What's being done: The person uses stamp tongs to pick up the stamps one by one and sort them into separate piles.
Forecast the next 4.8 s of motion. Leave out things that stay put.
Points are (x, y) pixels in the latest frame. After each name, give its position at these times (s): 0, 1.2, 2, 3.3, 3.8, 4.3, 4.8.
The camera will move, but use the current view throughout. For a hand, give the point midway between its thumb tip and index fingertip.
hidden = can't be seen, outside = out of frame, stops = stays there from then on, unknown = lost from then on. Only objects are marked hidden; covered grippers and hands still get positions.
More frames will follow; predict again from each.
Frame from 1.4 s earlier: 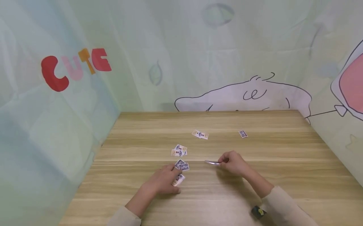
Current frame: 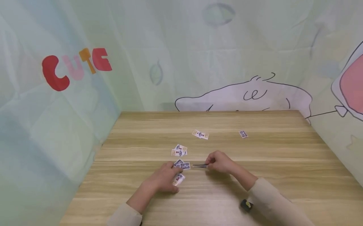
metal stamp tongs: (201, 166) (195, 166) (198, 166) (219, 161) (225, 159) (232, 158) (238, 155)
dark blue stamp: (185, 166) (185, 165) (187, 164) (207, 157) (214, 155) (222, 152) (227, 149)
left hand: (174, 178) (174, 178) (174, 178) (175, 164) stops
right hand: (200, 165) (195, 166) (198, 166) (218, 162) (224, 161) (231, 160) (236, 157)

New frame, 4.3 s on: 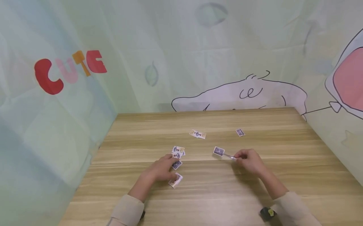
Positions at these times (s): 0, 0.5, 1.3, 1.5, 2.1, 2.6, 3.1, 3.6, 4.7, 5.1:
metal stamp tongs: (230, 156) (235, 154) (242, 148) (245, 147) (250, 142) (252, 139) (252, 140) (253, 142) (246, 145) (230, 148)
dark blue stamp: (219, 151) (224, 148) (231, 142) (234, 140) (240, 134) stops
left hand: (172, 167) (171, 167) (167, 166) (167, 166) (168, 167) (167, 167) (167, 167) (167, 167) (165, 164) (165, 165)
right hand: (228, 158) (233, 156) (239, 151) (242, 149) (248, 144) (248, 142) (249, 142) (250, 145) (241, 147) (228, 150)

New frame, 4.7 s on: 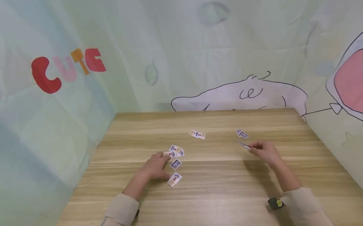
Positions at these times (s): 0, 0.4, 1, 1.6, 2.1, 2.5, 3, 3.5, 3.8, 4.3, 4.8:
metal stamp tongs: (246, 146) (230, 149) (225, 149) (213, 150) (203, 155) (196, 157) (188, 154) (184, 155) (182, 155) (182, 155) (186, 154)
right hand: (241, 148) (228, 151) (224, 151) (212, 152) (202, 156) (197, 158) (188, 156) (184, 155) (182, 155) (181, 155) (184, 155)

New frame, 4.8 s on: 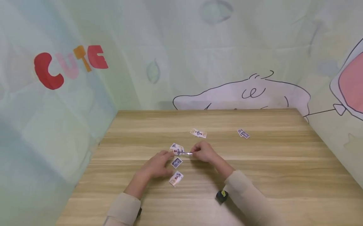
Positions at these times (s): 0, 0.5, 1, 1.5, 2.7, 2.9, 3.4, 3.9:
metal stamp tongs: (187, 153) (192, 152) (195, 151) (200, 147) (213, 143) (214, 141) (216, 138) (216, 139)
white and orange picture stamp: (177, 152) (180, 150) (183, 148) (188, 144) (201, 138) (203, 136) (205, 135) (206, 135)
right hand: (186, 154) (190, 153) (194, 152) (199, 148) (211, 143) (212, 141) stops

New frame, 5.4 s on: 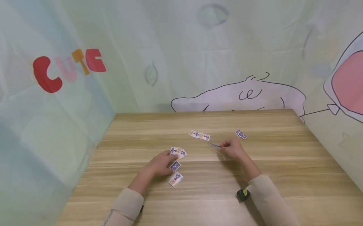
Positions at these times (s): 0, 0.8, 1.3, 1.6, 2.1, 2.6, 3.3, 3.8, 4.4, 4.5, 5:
metal stamp tongs: (215, 146) (204, 148) (200, 151) (197, 152) (195, 153) (192, 154) (191, 155) (192, 155) (198, 155) (199, 155) (201, 157)
right hand: (213, 148) (203, 150) (199, 152) (196, 153) (194, 154) (191, 154) (191, 155) (192, 155) (198, 155) (199, 155) (200, 157)

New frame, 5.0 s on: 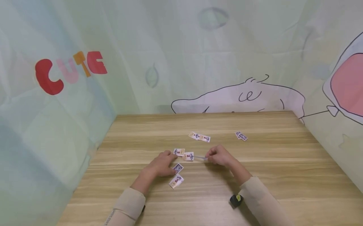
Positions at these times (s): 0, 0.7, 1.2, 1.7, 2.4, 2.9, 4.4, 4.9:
metal stamp tongs: (201, 158) (205, 157) (208, 153) (212, 147) (216, 142) (217, 142) (210, 146) (203, 151)
white and orange picture stamp: (188, 156) (192, 155) (195, 151) (200, 144) (204, 138) (206, 137) (202, 138) (202, 138)
right hand: (200, 158) (205, 157) (208, 154) (212, 147) (214, 143) (215, 143) (209, 148) (203, 152)

